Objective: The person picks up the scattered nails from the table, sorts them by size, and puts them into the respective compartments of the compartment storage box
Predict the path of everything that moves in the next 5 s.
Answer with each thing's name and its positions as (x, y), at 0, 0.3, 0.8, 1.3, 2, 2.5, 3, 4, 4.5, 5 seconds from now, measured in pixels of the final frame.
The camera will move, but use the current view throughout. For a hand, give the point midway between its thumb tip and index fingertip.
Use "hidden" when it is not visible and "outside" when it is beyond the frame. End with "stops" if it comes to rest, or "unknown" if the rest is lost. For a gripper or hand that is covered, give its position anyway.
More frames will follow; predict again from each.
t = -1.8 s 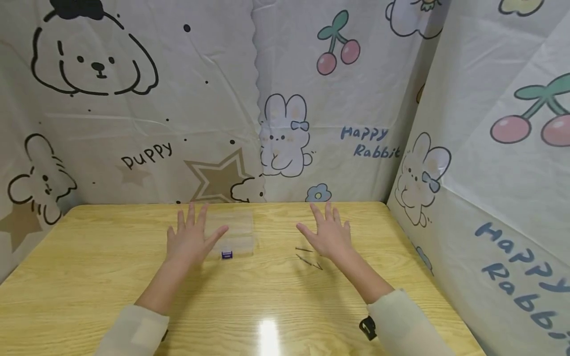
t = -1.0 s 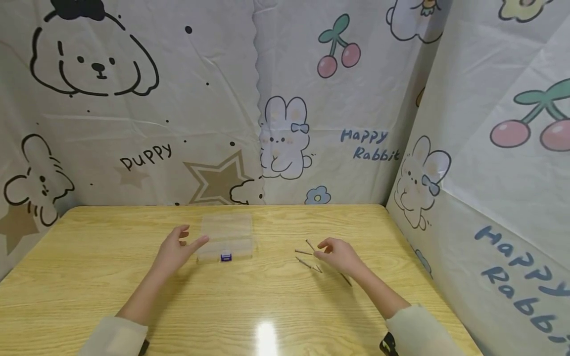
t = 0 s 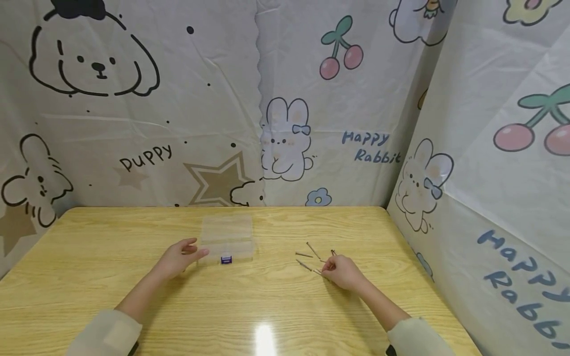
small thin nail: (322, 271) (321, 270) (321, 270) (321, 270) (311, 266) (296, 261) (271, 257) (237, 252) (226, 252) (223, 253)
right hand: (321, 271) (321, 271) (322, 270) (321, 269) (312, 265) (298, 260) (276, 258) (246, 253) (235, 252) (230, 252)

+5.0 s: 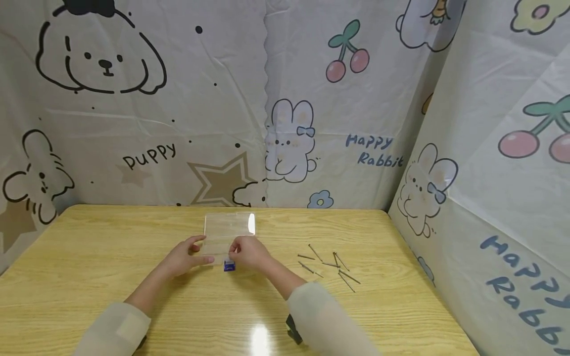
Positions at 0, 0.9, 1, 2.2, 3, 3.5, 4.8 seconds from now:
right hand: (233, 253) (228, 252) (228, 252) (265, 251) (301, 260) (320, 269) (319, 270)

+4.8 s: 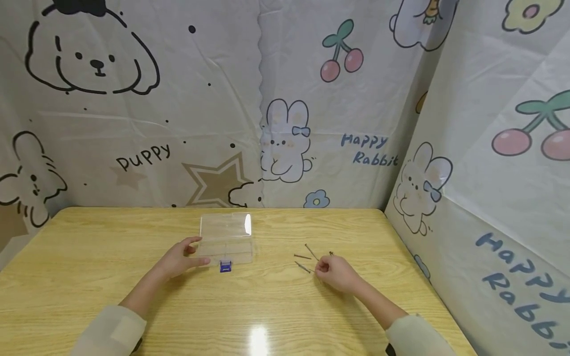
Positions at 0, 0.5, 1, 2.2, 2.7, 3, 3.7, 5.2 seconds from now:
small thin nail: (313, 272) (301, 266) (285, 264) (252, 255) (238, 255) (231, 255) (222, 254) (220, 255)
right hand: (315, 270) (303, 266) (288, 263) (259, 255) (245, 255) (238, 256) (229, 254) (226, 255)

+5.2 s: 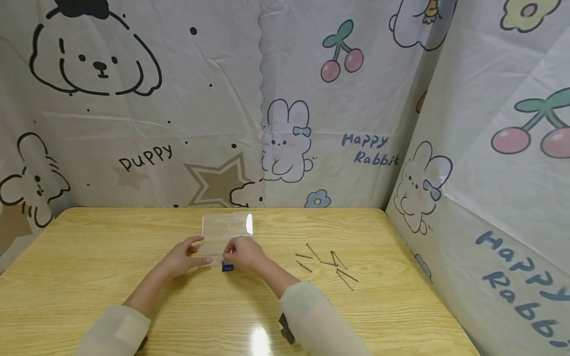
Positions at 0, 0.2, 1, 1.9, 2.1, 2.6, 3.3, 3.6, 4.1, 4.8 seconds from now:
right hand: (228, 255) (228, 253) (254, 251) (287, 256) (295, 257) (304, 265) (307, 269) (305, 267) (305, 266) (299, 262)

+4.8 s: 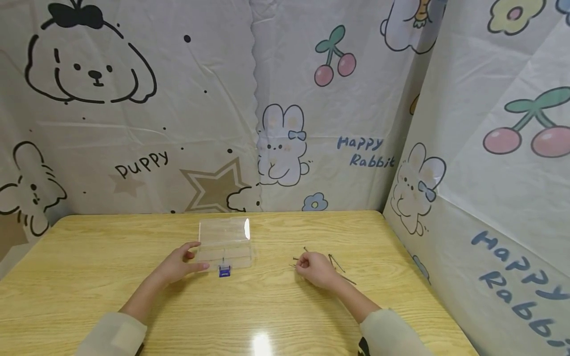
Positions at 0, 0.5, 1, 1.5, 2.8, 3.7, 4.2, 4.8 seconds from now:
small thin nail: (293, 265) (280, 263) (266, 260) (251, 258) (223, 259) (216, 259) stops
right hand: (296, 265) (285, 263) (270, 260) (257, 258) (230, 258) (225, 259) stops

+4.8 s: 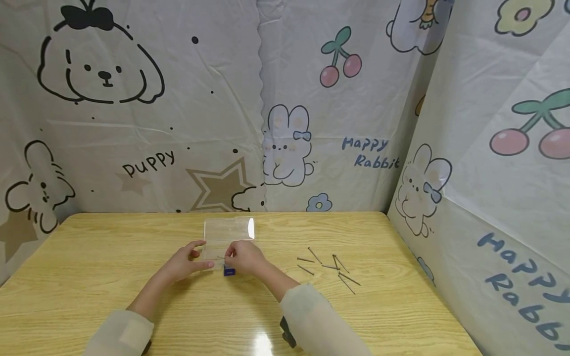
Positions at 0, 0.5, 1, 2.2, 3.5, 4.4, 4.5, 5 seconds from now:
right hand: (230, 258) (229, 257) (231, 255) (270, 254) (307, 266) (312, 270) (311, 270) (306, 266)

